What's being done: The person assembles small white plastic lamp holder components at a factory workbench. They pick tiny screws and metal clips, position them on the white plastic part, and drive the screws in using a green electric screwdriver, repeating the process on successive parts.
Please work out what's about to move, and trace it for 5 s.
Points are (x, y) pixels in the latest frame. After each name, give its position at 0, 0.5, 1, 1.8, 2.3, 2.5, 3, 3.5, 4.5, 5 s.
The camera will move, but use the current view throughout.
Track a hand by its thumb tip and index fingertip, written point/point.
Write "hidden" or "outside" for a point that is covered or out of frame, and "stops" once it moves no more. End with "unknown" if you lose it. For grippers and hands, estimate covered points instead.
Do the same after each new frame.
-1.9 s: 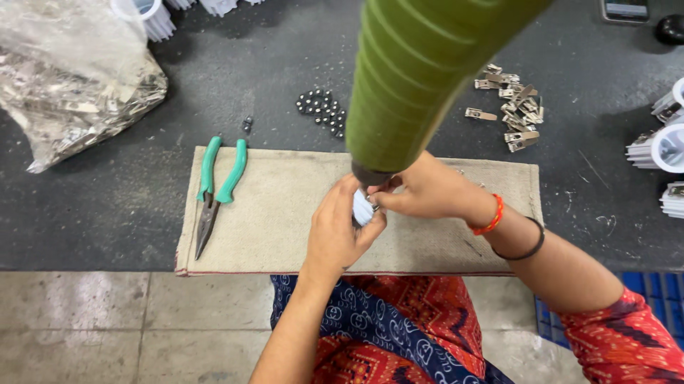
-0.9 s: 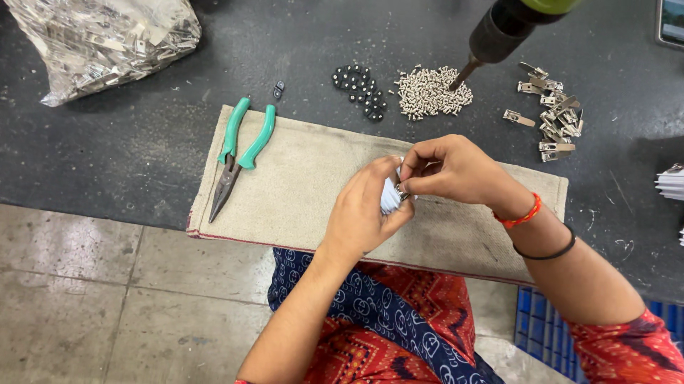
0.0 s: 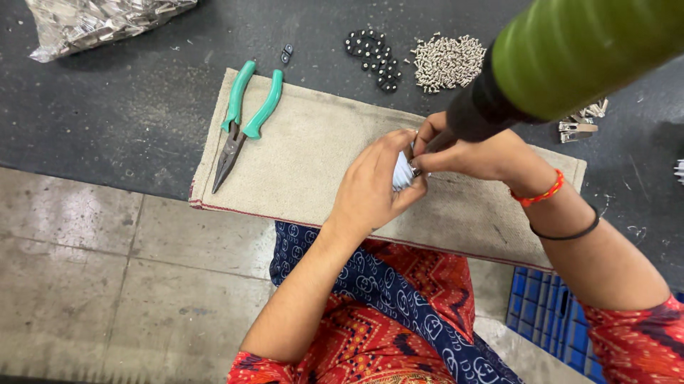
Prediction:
green electric screwdriver: (566, 59) (566, 59) (598, 6) (628, 134) (619, 132) (608, 132) (598, 142) outside outside (673, 90)
white plastic lamp holder: (403, 171) (405, 168) (409, 165) (411, 162) (412, 164) (415, 163) (416, 161) (414, 162) (403, 175) (400, 180)
left hand: (421, 179)/(409, 133) (421, 176)/(408, 132) (423, 174)/(406, 134) (427, 172)/(408, 131) (427, 174)/(409, 132) (428, 172)/(410, 129) (428, 174)/(411, 131) (442, 182)/(409, 126) (420, 192)/(392, 168) (421, 198)/(389, 180)
right hand: (417, 165)/(420, 156) (422, 154)/(419, 145) outside (549, 124)/(585, 103) (533, 130)/(570, 108) (529, 130)/(567, 107) (527, 141)/(567, 110) (531, 88)/(551, 57) (526, 135)/(551, 104) (503, 148)/(524, 115)

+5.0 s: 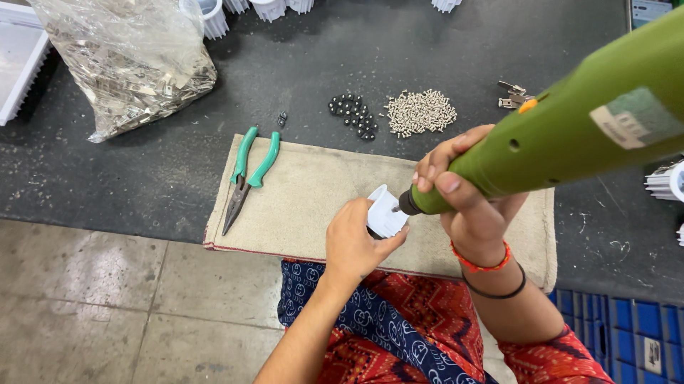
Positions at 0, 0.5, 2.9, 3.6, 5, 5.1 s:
green electric screwdriver: (561, 123) (541, 112) (509, 60) stops
white plastic lamp holder: (386, 213) (383, 216) (385, 189) (386, 195) (380, 196) (379, 196)
metal contact clip: hidden hidden hidden (480, 143) (395, 194) (390, 196)
left hand: (406, 228)/(376, 214) (403, 232)/(375, 215) (404, 203)/(374, 173) (406, 210)/(375, 178) (400, 209)/(371, 177) (397, 209)/(370, 176)
right hand: (447, 177)/(461, 150) (434, 171)/(443, 146) (614, 227)/(607, 212) (476, 144)/(471, 130) (399, 209)/(398, 188) (395, 208)/(394, 188)

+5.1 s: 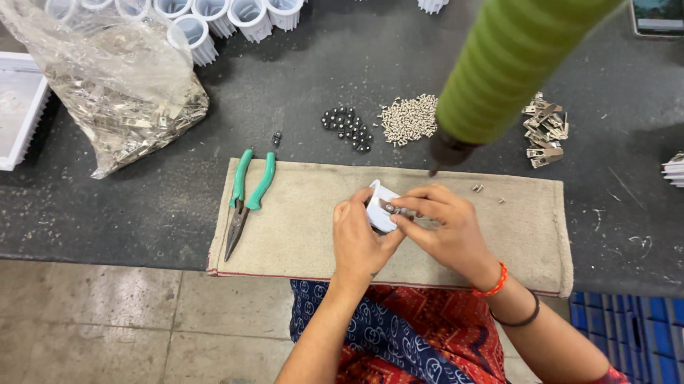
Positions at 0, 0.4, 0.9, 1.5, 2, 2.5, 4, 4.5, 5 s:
green electric screwdriver: (508, 64) (508, 64) (508, 64) (508, 64) (508, 64) (508, 64) (508, 64) (508, 64) (444, 79)
left hand: (401, 220)/(371, 188) (402, 221)/(372, 181) (398, 217)/(378, 180) stops
right hand: (398, 220)/(395, 200) (394, 218)/(394, 200) (393, 212)/(395, 206) (420, 137)/(424, 134) (420, 156)/(417, 147) (404, 217)/(398, 207) (404, 206)/(398, 198) (406, 189)/(407, 177) (398, 76)/(412, 43)

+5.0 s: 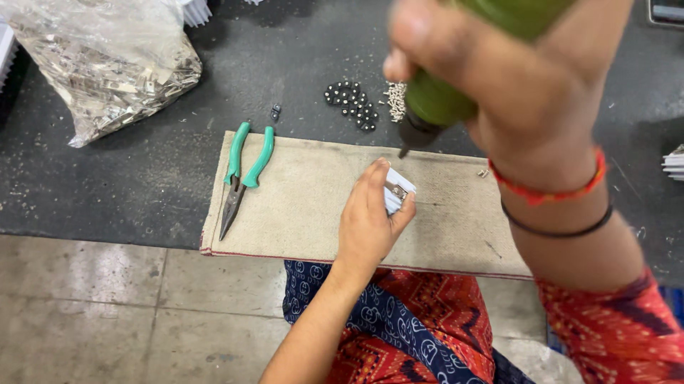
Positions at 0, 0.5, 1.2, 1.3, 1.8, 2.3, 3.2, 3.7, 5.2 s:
green electric screwdriver: (470, 53) (547, 115) (541, 120) (540, 121) (535, 145) (535, 169) outside stops
white plastic lamp holder: (398, 191) (396, 191) (396, 190) (396, 190) (397, 189) (399, 185) (391, 188) (390, 188) outside
left hand: (412, 195)/(384, 162) (415, 195)/(387, 161) (418, 196)/(388, 162) (418, 196)/(388, 162) (420, 200)/(392, 163) (423, 201)/(395, 162) (410, 200)/(383, 179) (400, 202)/(376, 187) (351, 116)/(347, 89)
right hand: (426, 46)/(446, 8) (471, 126)/(496, 107) (463, 134)/(489, 113) (463, 134)/(490, 113) (466, 146)/(499, 123) (478, 164)/(513, 137) (410, 186)/(418, 164) (397, 200)/(405, 187) unknown

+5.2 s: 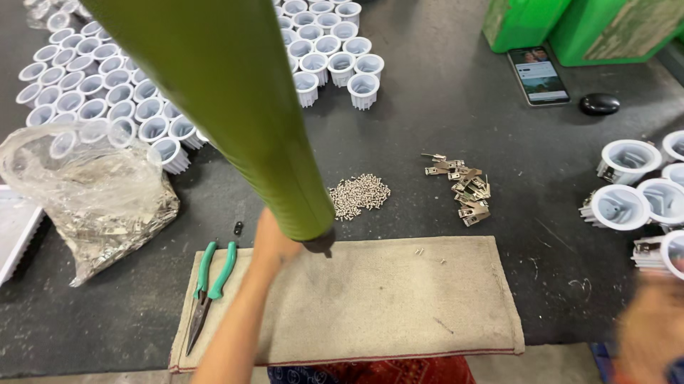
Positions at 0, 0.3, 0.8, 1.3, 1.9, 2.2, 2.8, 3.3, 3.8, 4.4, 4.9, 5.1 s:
green electric screwdriver: (230, 101) (230, 101) (230, 101) (230, 101) (230, 101) (230, 101) (230, 101) (230, 101) (230, 101) (478, 136) (494, 174) (488, 177)
white plastic lamp holder: (254, 100) (254, 100) (252, 90) (259, 133) (328, 288) (346, 290) (343, 296) (345, 292) (353, 283) stops
left hand: (309, 219)/(303, 198) (284, 140)/(257, 112) (255, 99)/(253, 99) (260, 134)/(256, 120) (328, 264)/(326, 251) (350, 282)/(343, 263) (324, 294)/(330, 273) (354, 320)/(327, 273) (375, 300)/(346, 255) (368, 304)/(348, 256) (366, 309)/(350, 259) (337, 289)/(340, 251)

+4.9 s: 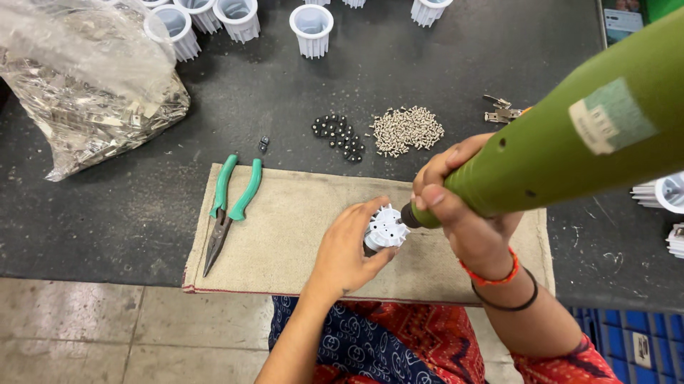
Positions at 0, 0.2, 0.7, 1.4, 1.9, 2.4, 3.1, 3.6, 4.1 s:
green electric screwdriver: (561, 133) (552, 135) (559, 99) (543, 115) (537, 121) (522, 94) (559, 120) (546, 132) (533, 136)
small black plastic insert: hidden hidden hidden hidden hidden (319, 128) (391, 222) stops
left hand: (393, 251)/(386, 199) (364, 227)/(373, 189) (328, 143)/(326, 133) (322, 146)/(317, 141) (319, 135)/(319, 125) (324, 136)/(322, 126) (385, 231)/(389, 219) (384, 232)/(387, 224) (386, 233)/(388, 226)
right hand: (430, 189)/(458, 166) (422, 189)/(449, 167) (434, 173)/(456, 147) (417, 182)/(440, 156) (411, 189)/(433, 163) (404, 179)/(422, 154) (445, 175)/(469, 153) (430, 180)/(457, 156) (422, 180)/(448, 156)

